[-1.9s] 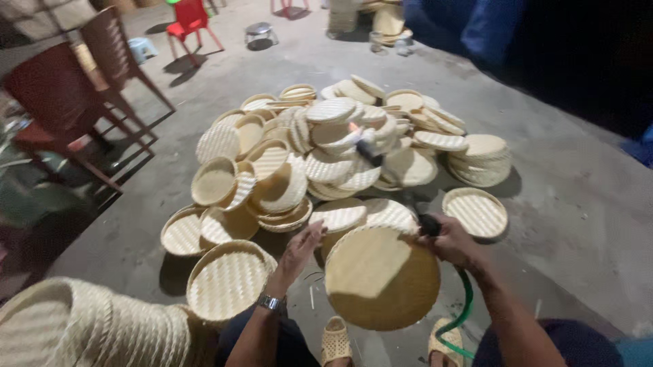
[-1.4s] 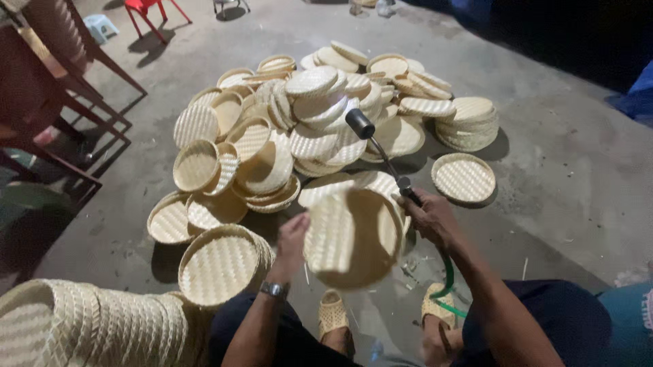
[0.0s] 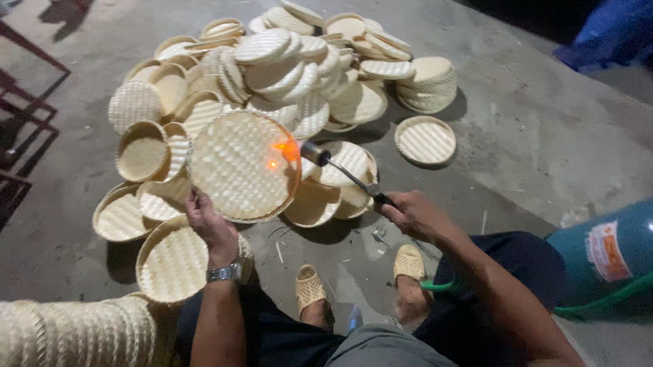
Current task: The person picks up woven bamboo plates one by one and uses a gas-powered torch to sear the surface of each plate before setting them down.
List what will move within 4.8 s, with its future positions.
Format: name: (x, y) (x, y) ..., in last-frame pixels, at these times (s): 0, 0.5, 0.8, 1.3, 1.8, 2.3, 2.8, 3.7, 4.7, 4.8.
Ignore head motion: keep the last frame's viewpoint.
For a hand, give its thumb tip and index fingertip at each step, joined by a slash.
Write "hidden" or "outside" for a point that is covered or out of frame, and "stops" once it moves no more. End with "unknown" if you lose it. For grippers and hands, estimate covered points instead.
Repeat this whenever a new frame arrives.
gas torch with green hose: (349, 175) (351, 188) (354, 179) (373, 177) (439, 138) (454, 138) (454, 134) (380, 168) (357, 166) (356, 160)
round woven bamboo plate: (245, 166) (253, 173) (264, 183) (289, 191) (369, 200) (412, 228) (424, 189) (328, 157) (308, 150) (308, 148)
left hand: (202, 194)/(197, 182) (211, 187)/(206, 178) (219, 189)/(217, 183) (246, 188)/(244, 182) (310, 191)/(312, 182) (357, 190)/(366, 186) (438, 237)/(434, 219) (287, 171)/(294, 167) (267, 174)/(273, 163) (274, 174)/(274, 159)
right hand: (382, 206)/(382, 212) (383, 215)/(391, 219) (386, 208)/(393, 221) (398, 209)/(393, 206) (444, 189)/(449, 192) (463, 193)/(460, 189) (441, 182)/(448, 188) (422, 209)/(424, 220) (406, 207)/(408, 220) (403, 204)/(402, 215)

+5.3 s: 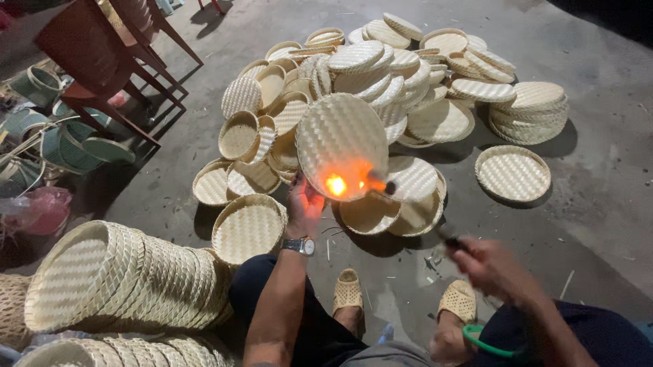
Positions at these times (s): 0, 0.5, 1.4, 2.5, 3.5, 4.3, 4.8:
gas torch with green hose: (420, 216) (448, 157) (421, 209) (395, 173) (443, 165) (473, 107) (480, 107)
round woven bamboo plate: (342, 147) (338, 147) (333, 141) (357, 153) (244, 220) (244, 227) (244, 227)
left hand: (302, 171)/(307, 160) (294, 180)/(298, 160) (286, 170)/(293, 154) (311, 171)/(319, 160) (257, 238)/(259, 235) (355, 176)/(344, 164) (363, 166)/(370, 152)
right hand: (452, 252)/(447, 255) (486, 206)/(480, 212) (466, 250)/(459, 243) (441, 221)/(435, 226) (465, 209)/(478, 227) (478, 149)/(479, 166) (487, 153)/(494, 172)

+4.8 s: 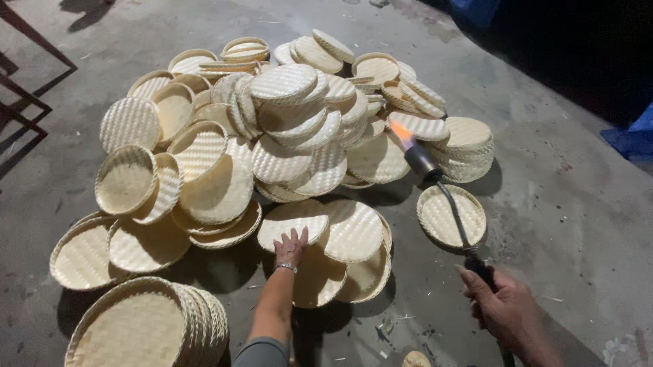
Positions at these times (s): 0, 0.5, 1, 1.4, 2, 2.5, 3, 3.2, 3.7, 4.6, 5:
gas torch with green hose: (449, 202) (431, 215) (392, 298) (329, 362) (340, 343) (350, 329) (336, 311) (334, 322) (337, 337) (318, 332) (336, 343)
round woven bamboo plate: (293, 224) (312, 275) (267, 220) (201, 219) (210, 230) (223, 242) (238, 258) (244, 261) (244, 255) (235, 230) (209, 213)
left hand: (300, 240)/(307, 220) (315, 297)/(318, 281) (225, 271)/(226, 264) (133, 319)/(131, 298) (120, 325)/(122, 316) (111, 336)/(127, 310) (136, 331)/(153, 308) (144, 333)/(155, 304) (139, 326)/(153, 302) (138, 336)/(143, 309) (164, 327)/(162, 301)
right hand: (464, 270)/(472, 291) (445, 278)/(453, 294) outside/(427, 363) outside outside outside outside outside outside outside outside

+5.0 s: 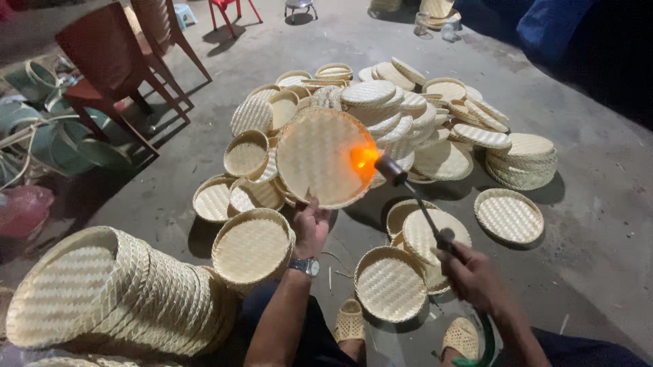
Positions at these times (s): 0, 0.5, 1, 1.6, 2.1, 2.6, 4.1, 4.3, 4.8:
gas torch with green hose: (420, 204) (459, 173) (469, 179) (448, 209) (419, 213) (412, 216) (396, 156) (402, 157) (416, 161)
round woven bamboo plate: (326, 158) (388, 202) (428, 257) (383, 218) (369, 207) (367, 196) (340, 180) (365, 201) (390, 223)
left hand: (314, 196)/(311, 186) (374, 251)/(375, 236) (353, 205)/(359, 197) (344, 202)/(349, 198) (326, 202)/(329, 196) (322, 205)/(324, 198) (297, 197)/(301, 192) (309, 209)/(315, 206) (358, 244)/(352, 230)
right hand: (444, 258)/(435, 258) (435, 222)/(443, 232) (481, 244)/(484, 243) (476, 250)/(472, 260) (451, 263)/(443, 259) (447, 264)/(439, 263) (387, 183)/(387, 190) (379, 184)/(381, 192) (404, 186)/(409, 196)

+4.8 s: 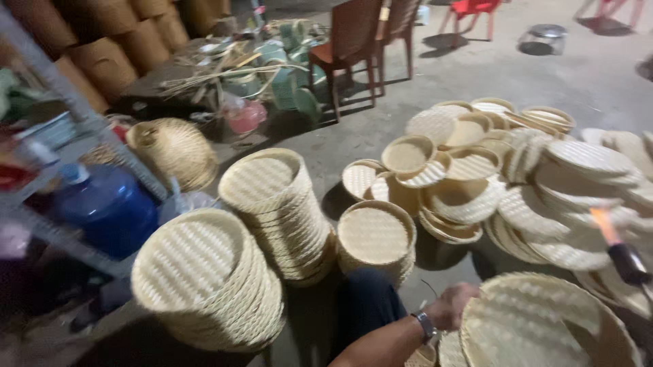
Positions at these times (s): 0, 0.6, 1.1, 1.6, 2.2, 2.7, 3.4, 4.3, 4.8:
gas torch with green hose: (641, 285) outside (608, 361) (592, 334) (552, 330) (607, 322) (632, 351) outside (575, 359)
round woven bamboo plate: (546, 328) outside (521, 286) (512, 269) (523, 265) (512, 251) (516, 248) (510, 237) (505, 245)
left hand: (487, 319)/(489, 301) outside/(544, 366) (490, 263)/(497, 258) (468, 247)/(481, 247) (468, 241)/(479, 240) (456, 230)/(469, 226) (454, 231)/(465, 224) (454, 229)/(464, 221) (464, 234)/(473, 227)
right hand: (597, 302)/(596, 318) outside outside outside outside outside outside outside outside

